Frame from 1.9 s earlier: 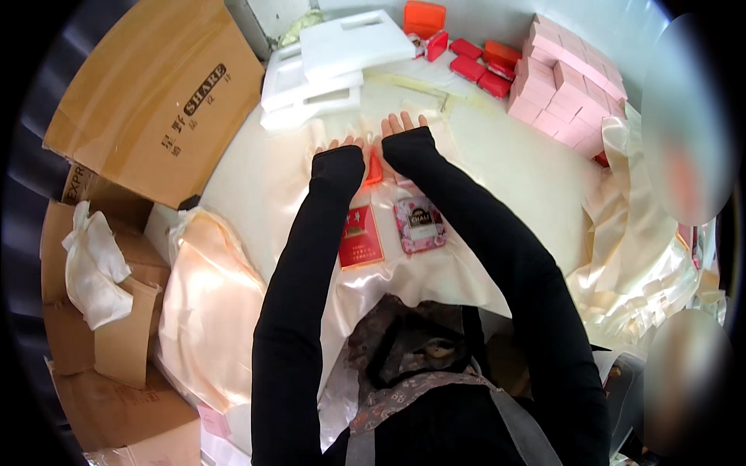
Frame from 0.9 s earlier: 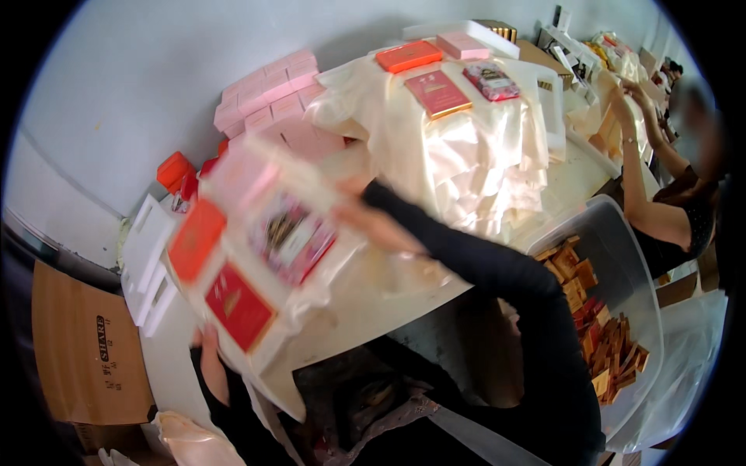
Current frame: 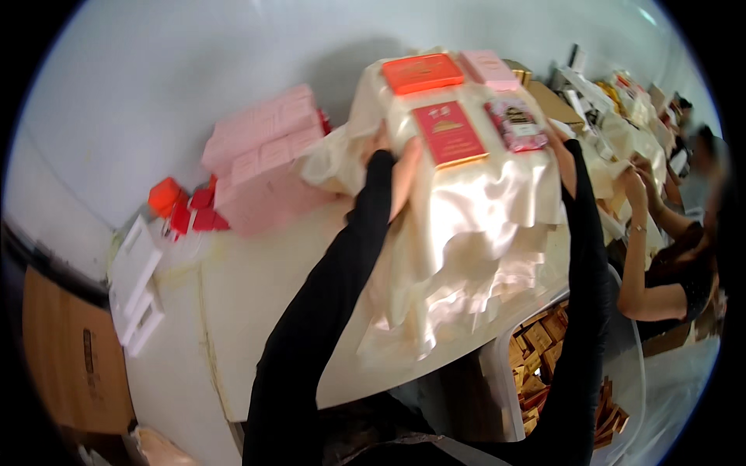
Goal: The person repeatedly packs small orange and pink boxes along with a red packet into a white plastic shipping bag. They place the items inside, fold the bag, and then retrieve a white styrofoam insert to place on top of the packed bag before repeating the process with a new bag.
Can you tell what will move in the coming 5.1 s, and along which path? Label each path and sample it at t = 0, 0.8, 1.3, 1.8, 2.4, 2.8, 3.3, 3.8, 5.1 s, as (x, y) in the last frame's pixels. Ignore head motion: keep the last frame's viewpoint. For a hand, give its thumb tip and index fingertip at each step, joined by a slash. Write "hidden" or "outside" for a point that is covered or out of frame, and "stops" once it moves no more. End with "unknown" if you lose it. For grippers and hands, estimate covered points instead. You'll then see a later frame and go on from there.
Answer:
satin-lined tray filled with gift boxes: (469, 111) (428, 120) stops
white foam insert: (134, 266) (132, 269) (136, 360) (207, 372) (209, 370) (209, 370) (209, 370) (209, 370) hidden
cream satin cloth: (161, 450) (161, 450) (161, 450) (161, 450) outside outside outside (122, 455) (253, 368)
left hand: (415, 140)/(412, 128) (164, 357)/(146, 343) (144, 382)/(110, 375) (287, 445)/(291, 437) outside outside outside unknown
right hand: (551, 136)/(540, 121) (180, 280)/(157, 267) (128, 358)/(104, 359) (261, 383)/(234, 391) outside outside outside (91, 332)/(88, 333) (356, 392)/(339, 378)

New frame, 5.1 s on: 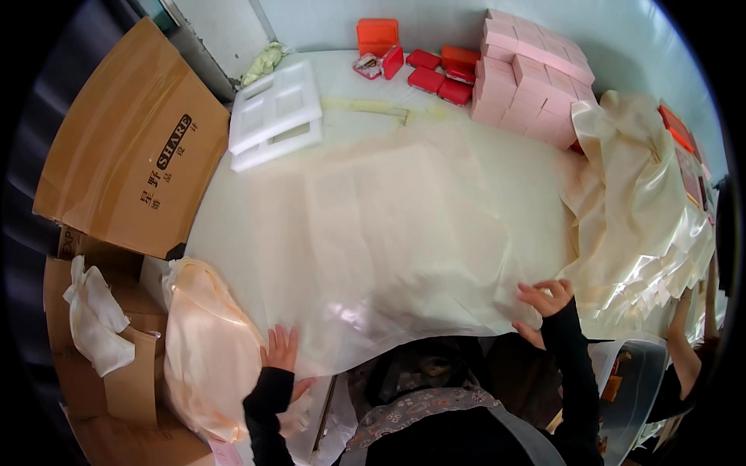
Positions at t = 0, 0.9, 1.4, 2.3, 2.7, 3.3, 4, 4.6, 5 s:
cream satin cloth: (390, 245) (388, 240) (409, 254) stops
orange tin box: (378, 30) (378, 30) (379, 32) (394, 209) (350, 184) (366, 149) (350, 202) (348, 211) (354, 208)
left hand: (292, 346)/(291, 316) (315, 199)/(310, 173) (338, 236)/(322, 191) (346, 235)/(331, 195) (344, 262)/(321, 216) (353, 269)/(321, 213) (346, 261)/(310, 218) (350, 230)/(334, 191) (343, 232)/(324, 198)
right hand: (523, 318)/(525, 298) (428, 173)/(427, 154) (388, 36)/(389, 18) (404, 230)/(386, 195) (371, 201)/(348, 166) (381, 176)/(368, 127) (373, 218)/(339, 191) (364, 228)/(342, 199) (369, 191)/(355, 165)

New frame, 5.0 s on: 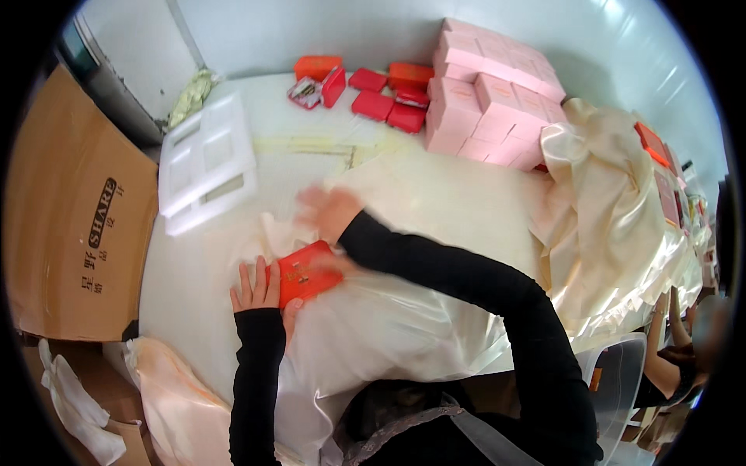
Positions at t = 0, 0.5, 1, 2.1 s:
small pink box: (463, 52) (469, 55) (400, 291) (367, 246)
left hand: (297, 301)/(270, 264) (294, 297)/(266, 262) (364, 284)/(370, 269) (359, 281)/(348, 228)
right hand: (319, 254)/(299, 224) (454, 62)/(456, 51) (411, 303)/(406, 278) (382, 279)/(363, 223)

